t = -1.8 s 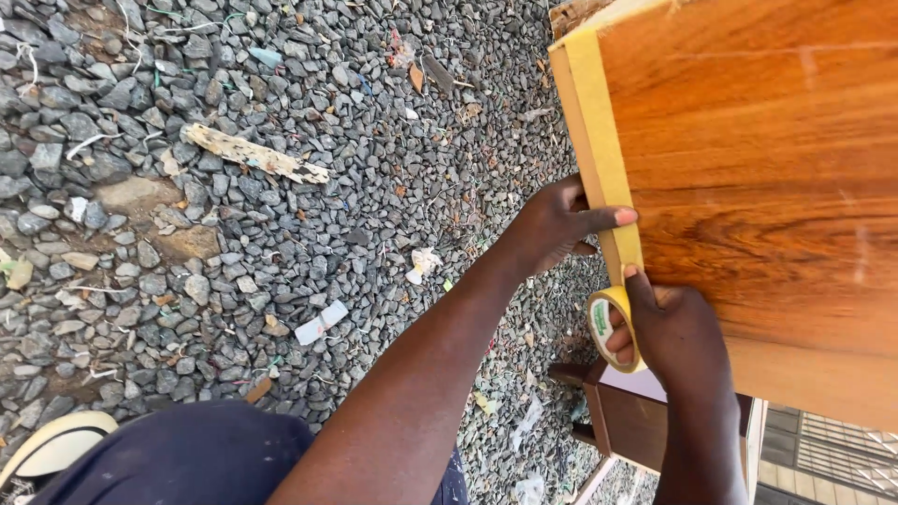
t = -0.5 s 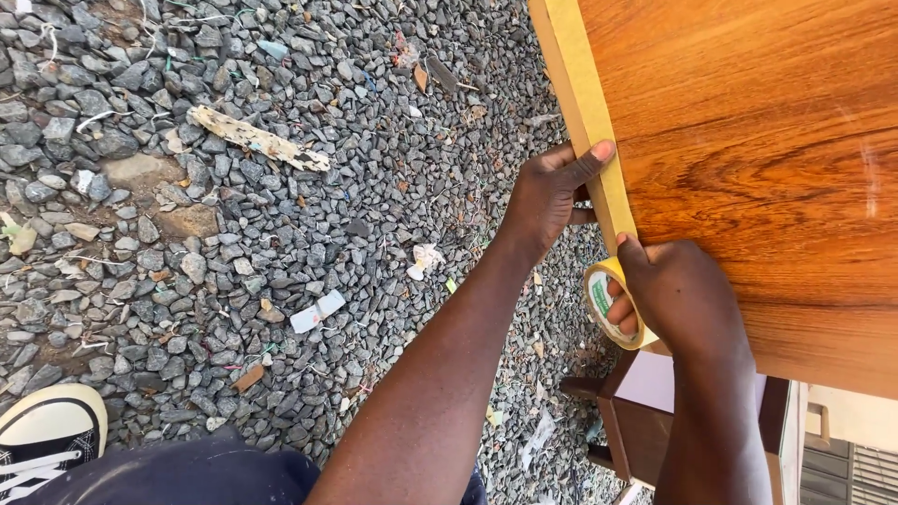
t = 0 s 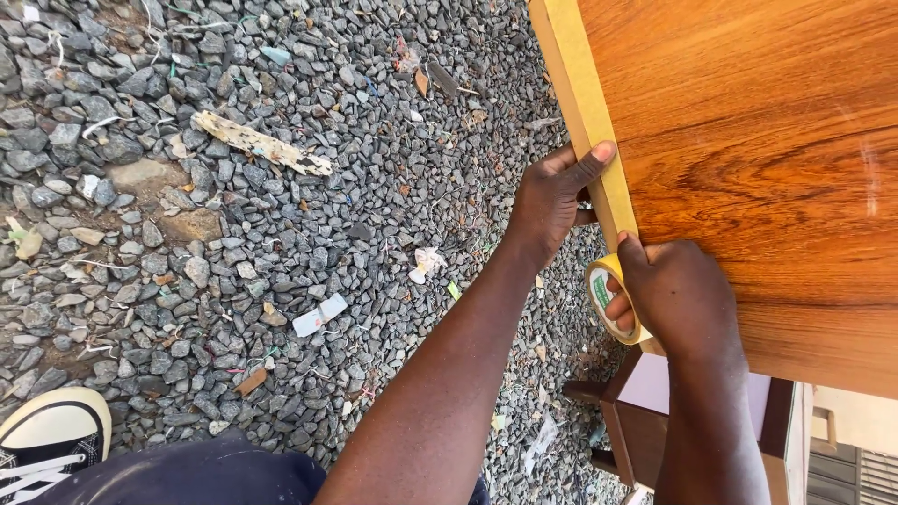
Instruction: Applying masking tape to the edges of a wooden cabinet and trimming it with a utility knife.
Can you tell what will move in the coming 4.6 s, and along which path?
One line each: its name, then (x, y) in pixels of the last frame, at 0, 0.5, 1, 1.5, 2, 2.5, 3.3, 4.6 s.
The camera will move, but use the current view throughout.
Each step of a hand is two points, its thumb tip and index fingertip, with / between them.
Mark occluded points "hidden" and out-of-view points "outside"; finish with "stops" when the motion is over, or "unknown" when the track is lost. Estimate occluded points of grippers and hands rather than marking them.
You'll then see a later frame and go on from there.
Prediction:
roll of yellow masking tape: (615, 299) (612, 291) (616, 313) (656, 381) (654, 397) (694, 371) (692, 373) (682, 389)
left hand: (609, 149)/(617, 149) (620, 134)/(610, 129) (629, 194)/(605, 165) (636, 205)/(596, 163) (630, 196)/(608, 163) (640, 207)/(594, 148) (627, 196)/(609, 160) (632, 206)/(614, 174)
right hand: (621, 234)/(606, 303) (627, 232)/(599, 298) (622, 270)/(603, 314) (632, 374)/(630, 408) (614, 400)/(619, 437) (679, 360)/(673, 403) (671, 363)/(664, 391) (649, 403)/(680, 387)

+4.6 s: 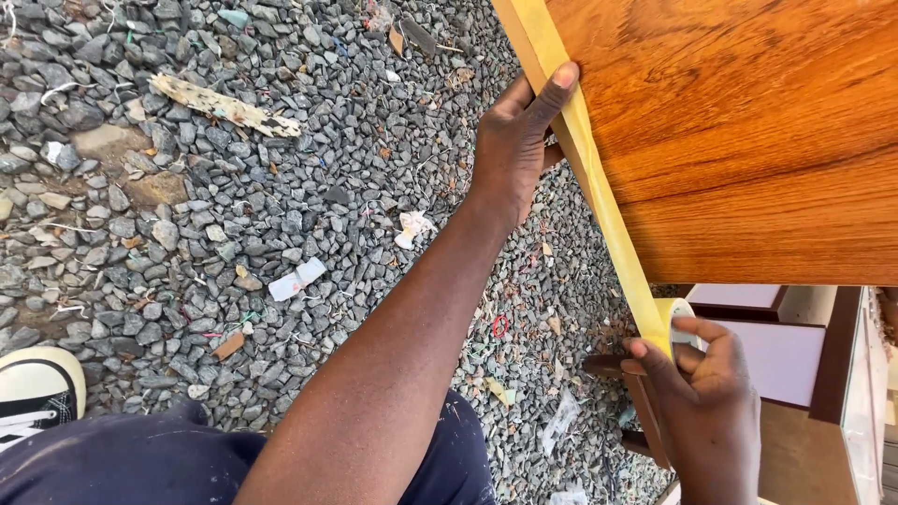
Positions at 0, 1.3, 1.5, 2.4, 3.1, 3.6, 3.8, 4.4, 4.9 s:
roll of yellow masking tape: (675, 323) (615, 295) (612, 278) (621, 254) (647, 323) (647, 319) (646, 318) (646, 314) (649, 308)
left hand: (569, 80)/(570, 70) (567, 78)/(571, 78) (568, 78)/(573, 78) (569, 77)/(570, 77) (567, 80)/(564, 73) (559, 81)/(564, 64) (561, 88)/(559, 66) (557, 100)/(563, 73) (556, 92)/(569, 74)
right hand: (633, 339)/(677, 324) (623, 312)/(615, 335) (635, 275)/(607, 328) (585, 261)/(567, 305) (642, 283)/(626, 344) (633, 277)/(624, 330) (634, 277)/(624, 326) (629, 297)/(637, 353) (633, 294)/(627, 350)

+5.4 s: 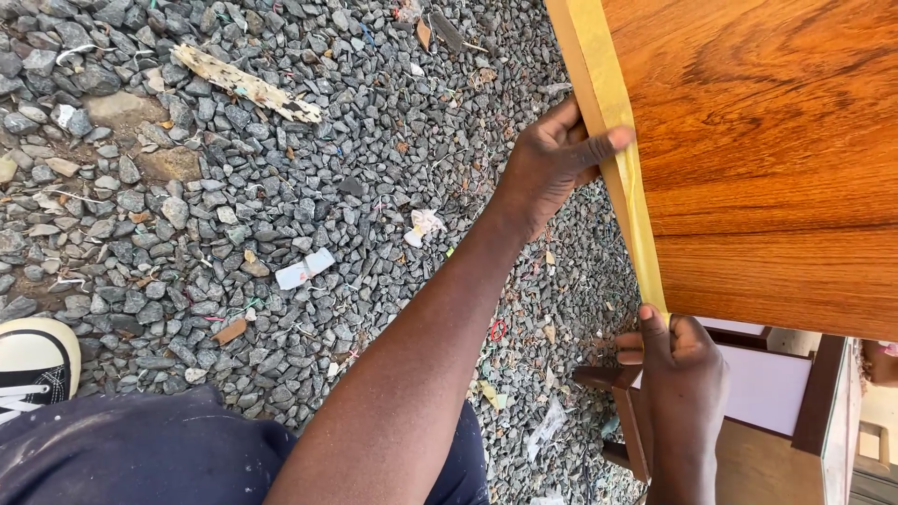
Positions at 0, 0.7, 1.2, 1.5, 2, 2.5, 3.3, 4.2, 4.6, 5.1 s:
roll of yellow masking tape: (664, 321) (689, 329) (670, 352) (676, 333) (673, 327) (672, 336) (669, 318) (629, 287) (629, 247) (499, 188)
left hand: (623, 137)/(611, 94) (635, 176)/(616, 96) (614, 122)/(621, 96) (613, 120)/(624, 97) (636, 180)/(613, 110) (626, 152)/(626, 123) (617, 175)/(596, 229) (637, 277)/(623, 269) (633, 296)/(613, 283) (496, 246)/(514, 225)
right hand: (647, 301)/(638, 339) (666, 309)/(655, 348) (631, 356)/(618, 388) (659, 316)/(648, 358) (654, 308)/(644, 340) (647, 326)/(636, 366) (619, 345)/(633, 366) (650, 340)/(636, 312) (628, 248)/(604, 262) unknown

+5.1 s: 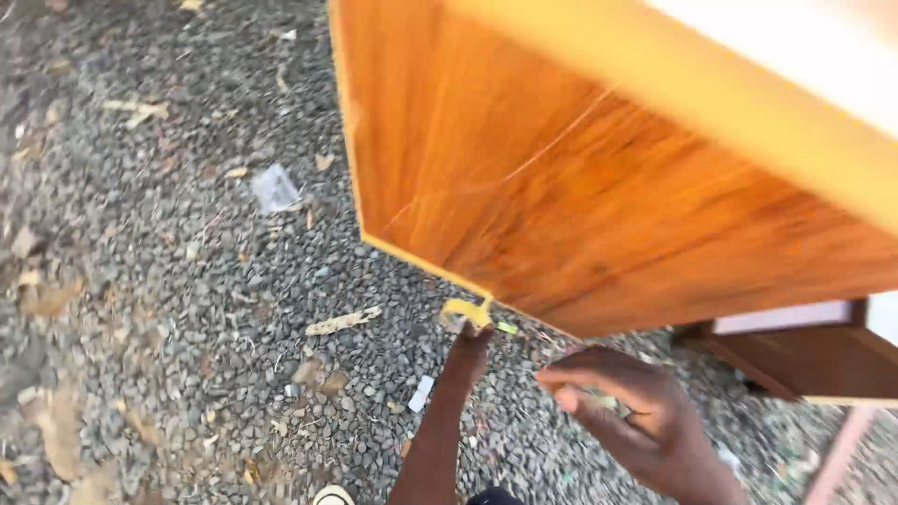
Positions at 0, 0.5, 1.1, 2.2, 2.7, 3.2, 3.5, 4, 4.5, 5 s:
roll of yellow masking tape: (464, 314) (521, 280) (437, 291) (494, 331) (525, 385) (556, 413) (540, 377) (547, 365) (550, 358) (548, 357)
orange utility knife: hidden outside (619, 340) (543, 349) (564, 375) (574, 377) (585, 361) (506, 300) (485, 308) (494, 291)
left hand: (476, 350)/(483, 329) (675, 310)/(691, 291) (427, 324)/(428, 302) (524, 343)/(525, 326) (528, 343)/(534, 327) (511, 343)/(519, 339) (521, 328)/(521, 321) (535, 319)/(536, 315) stops
right hand: (561, 391)/(539, 377) outside (649, 356)/(621, 330) (533, 360)/(533, 333) (553, 372)/(551, 367) (569, 383)/(556, 366) (591, 371)/(569, 347) (533, 304)/(505, 291) (505, 305)/(493, 300) (513, 290)/(499, 282)

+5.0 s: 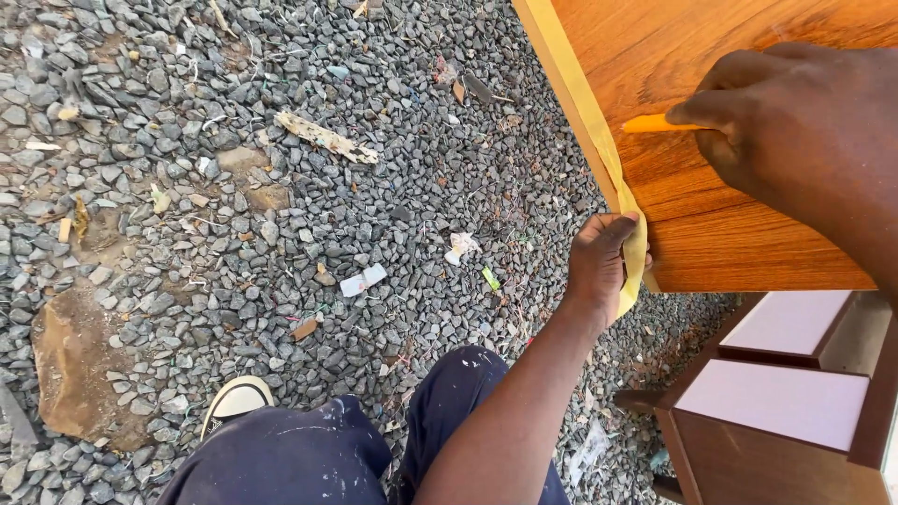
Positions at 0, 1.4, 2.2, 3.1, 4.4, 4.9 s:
roll of yellow masking tape: (631, 278) (459, 280) (580, 229) (575, 235) hidden (542, 188)
orange utility knife: (659, 123) (605, 210) (844, 279) (768, 241) outside outside
short strip of yellow masking tape: hidden hidden (799, 258) (804, 226) (827, 222) (820, 223)
left hand: (639, 219)/(629, 223) (539, 200)/(535, 196) (746, 222)/(736, 219) (731, 211)/(723, 201) (636, 179)/(628, 170) (659, 199)/(657, 189)
right hand: (703, 128)/(679, 112) (567, 194)/(562, 198) (759, 258)/(771, 300) (710, 265)/(717, 275) (881, 238)/(876, 257) (877, 237)/(886, 248)

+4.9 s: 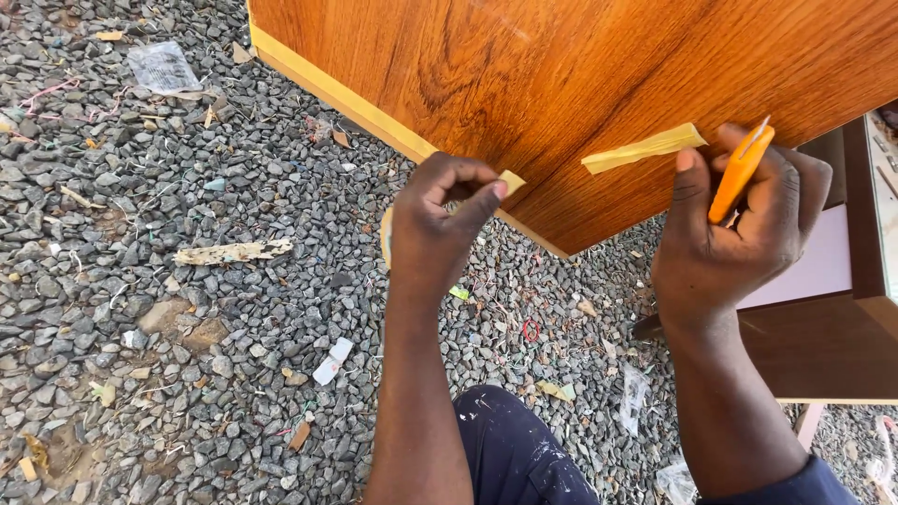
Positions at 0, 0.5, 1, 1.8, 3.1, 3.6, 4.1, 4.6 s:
roll of yellow masking tape: (389, 238) (524, 273) (374, 264) (367, 300) (534, 266) (543, 252) (540, 251) (523, 286)
orange utility knife: (741, 173) (645, 258) (491, 269) (392, 333) stops
short strip of yellow masking tape: (643, 149) (606, 198) (440, 285) (386, 275) stops
left hand: (501, 192)/(493, 184) (538, 200)/(529, 194) (384, 192)/(374, 191) (381, 234)/(374, 228) (443, 180)/(435, 166) (438, 174)/(437, 166) (427, 151)/(421, 145) (423, 147)/(414, 137)
right hand: (690, 145)/(710, 146) (607, 238)/(616, 246) (479, 284)/(478, 276) (418, 313)/(415, 301) (509, 278)/(537, 270) (524, 266)/(542, 280) (513, 245)/(536, 281) (513, 229)/(524, 257)

